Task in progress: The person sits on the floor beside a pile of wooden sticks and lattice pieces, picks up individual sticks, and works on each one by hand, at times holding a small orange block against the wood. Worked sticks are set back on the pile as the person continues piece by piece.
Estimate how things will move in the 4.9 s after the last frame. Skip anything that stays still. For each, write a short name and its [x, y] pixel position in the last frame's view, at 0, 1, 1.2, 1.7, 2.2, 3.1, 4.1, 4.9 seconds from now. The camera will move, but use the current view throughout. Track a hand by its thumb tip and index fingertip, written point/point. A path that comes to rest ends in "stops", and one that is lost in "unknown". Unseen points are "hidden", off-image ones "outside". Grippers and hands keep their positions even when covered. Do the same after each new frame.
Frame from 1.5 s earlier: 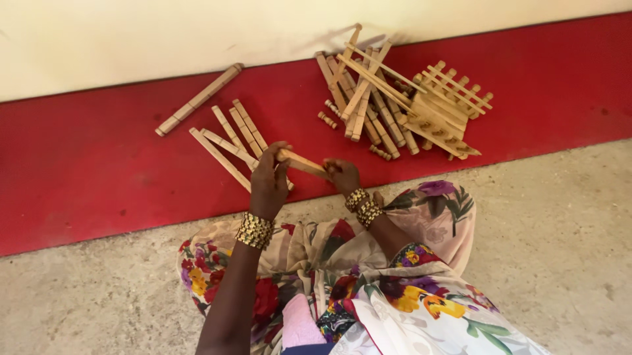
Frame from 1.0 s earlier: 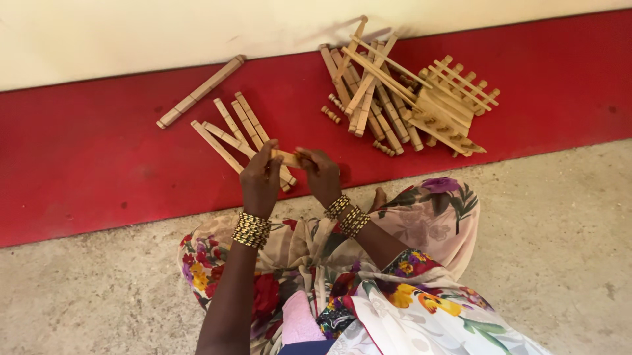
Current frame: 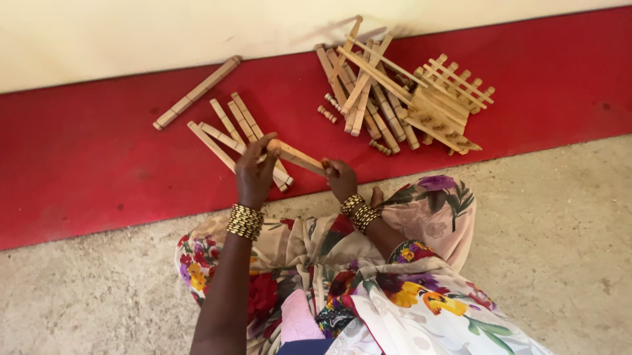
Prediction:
grooved wooden stick: [298, 158] [312, 90] [303, 132] [283, 166] [281, 168] [288, 149] [277, 137] [277, 131]
small orange sanding block: [327, 166] [314, 155] [314, 161] [298, 160] [300, 155] [302, 148] [289, 133] [288, 130]
left hand: [276, 151]/[272, 136] [308, 147]/[310, 149] [296, 162]/[294, 160] [290, 169]/[275, 146] [286, 174]/[261, 135] [279, 132]/[278, 136] [281, 140]/[272, 121] [285, 129]/[271, 123]
right hand: [321, 166]/[316, 159] [311, 157]/[307, 155] [314, 164]/[309, 160] [297, 165]/[295, 155] [291, 160]/[289, 154] [298, 147]/[292, 137] [289, 140]/[286, 127] [291, 135]/[288, 121]

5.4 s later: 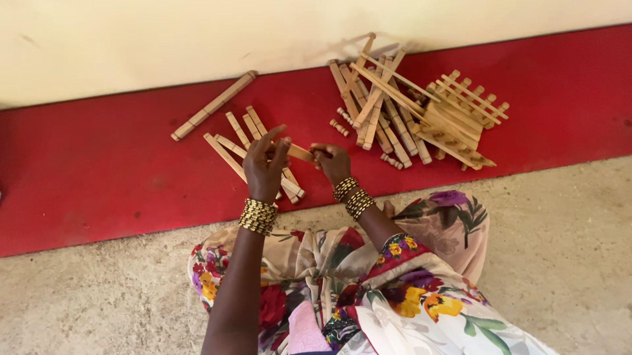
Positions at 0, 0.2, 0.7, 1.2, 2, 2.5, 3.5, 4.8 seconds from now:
grooved wooden stick: [298, 153] [294, 148] [298, 147] [301, 150] [302, 151] [291, 142] [317, 165] [265, 126]
small orange sanding block: [317, 155] [315, 153] [311, 148] [320, 153] [319, 153] [303, 147] [309, 135] [316, 168]
left hand: [287, 142]/[282, 129] [289, 139]/[283, 132] [292, 141]/[284, 137] [291, 147]/[287, 132] [292, 146]/[292, 129] [290, 139]/[282, 128] [314, 152]/[309, 145] [283, 144]/[287, 144]
right hand: [312, 150]/[310, 142] [301, 146]/[297, 138] [305, 149]/[303, 137] [314, 153]/[309, 142] [314, 153]/[312, 143] [306, 149]/[305, 134] [312, 133]/[313, 130] [313, 168]/[310, 159]

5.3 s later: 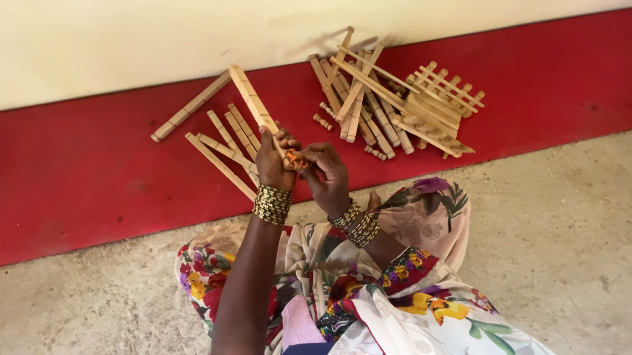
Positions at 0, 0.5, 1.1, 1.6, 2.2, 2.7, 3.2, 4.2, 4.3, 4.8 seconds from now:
grooved wooden stick: [261, 113] [266, 113] [309, 113] [316, 138] [299, 151] [289, 170] [300, 162] [296, 165] [293, 166] [284, 164]
small orange sanding block: [295, 159] [300, 152] [323, 125] [339, 105] hidden hidden hidden [290, 159] stops
left hand: [260, 129]/[278, 137] [270, 134]/[287, 135] [313, 173]/[303, 160] [300, 186]/[291, 168] [287, 167]/[279, 162] [287, 173]/[277, 165] [282, 155]/[278, 154] [281, 170]/[273, 150] stops
right hand: [296, 163]/[295, 152] [301, 158]/[300, 141] [312, 135]/[308, 130] [329, 109]/[326, 103] [326, 124]/[325, 121] [306, 157]/[307, 155] [296, 157]/[291, 149] [297, 163]/[295, 155] [300, 163]/[300, 150] [291, 160]/[290, 153]

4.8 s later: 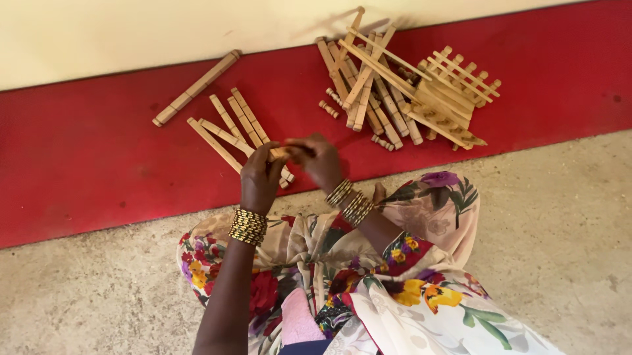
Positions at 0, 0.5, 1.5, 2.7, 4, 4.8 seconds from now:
grooved wooden stick: [288, 152] [299, 156] [297, 153] [290, 161] [289, 164] [262, 153]
small orange sanding block: [296, 151] [335, 153] [326, 145] [316, 152] [308, 155] [295, 172]
left hand: [282, 156]/[276, 142] [273, 161]/[263, 143] [272, 155]/[270, 142] [273, 162]/[267, 149] [252, 146]/[245, 137] [292, 176]/[295, 174]
right hand: [296, 148]/[294, 141] [324, 146]/[320, 145] [320, 142]/[317, 143] [312, 149]/[311, 147] [305, 163]/[305, 150] [289, 172]/[284, 165]

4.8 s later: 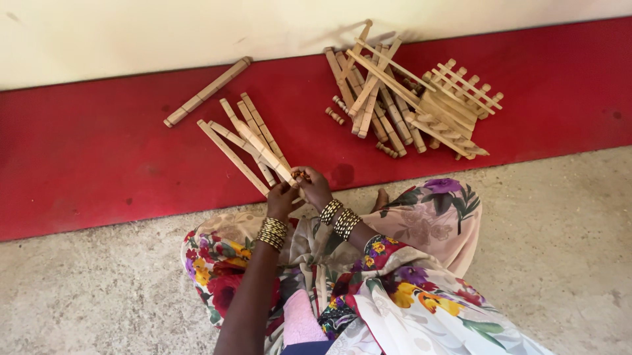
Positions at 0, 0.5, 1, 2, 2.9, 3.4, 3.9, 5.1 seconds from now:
grooved wooden stick: [269, 156] [247, 137] [242, 131] stops
grooved wooden stick: [372, 98] [372, 98] [372, 98] [315, 158] [296, 156] [297, 156] [303, 161] [307, 158]
small orange sanding block: [299, 177] [341, 154] [360, 144] [325, 193] [313, 156] [311, 154] [324, 157] hidden
left hand: [296, 181]/[299, 179] [259, 157]/[262, 151] [305, 164]/[304, 157] [283, 164]/[281, 163] [290, 159]/[285, 140] [292, 162]/[287, 137] [280, 162]/[278, 140] [288, 162]/[283, 134]
right hand: [293, 176]/[289, 170] [337, 147]/[335, 141] [363, 123]/[359, 128] [318, 185]/[318, 190] [312, 159]/[309, 139] [303, 155]/[304, 149] [328, 160]/[323, 152] [299, 155]/[297, 147]

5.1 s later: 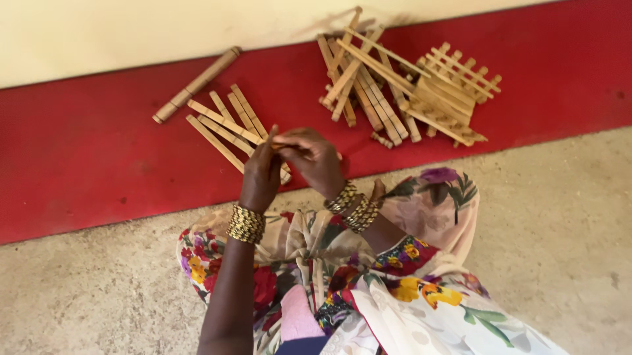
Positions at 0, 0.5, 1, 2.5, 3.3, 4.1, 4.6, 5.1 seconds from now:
grooved wooden stick: [301, 151] [308, 154] [301, 154] [309, 153] [308, 154] [306, 155] [290, 147] [284, 148]
small orange sanding block: hidden [343, 150] [305, 152] [290, 140] [303, 145] [334, 154] [303, 151] [289, 139]
left hand: [282, 155]/[275, 127] [279, 156]/[277, 132] [270, 150]/[262, 133] [282, 150]/[279, 132] [286, 151]/[283, 130] [291, 153]/[289, 139] [285, 149]/[281, 133] [282, 151]/[277, 135]
right hand: [293, 148]/[291, 139] [335, 146]/[334, 147] [312, 148]/[309, 143] [302, 150]/[299, 140] [311, 148]/[308, 141] [329, 151]/[325, 149] [308, 142]/[299, 142] [291, 149]/[289, 133]

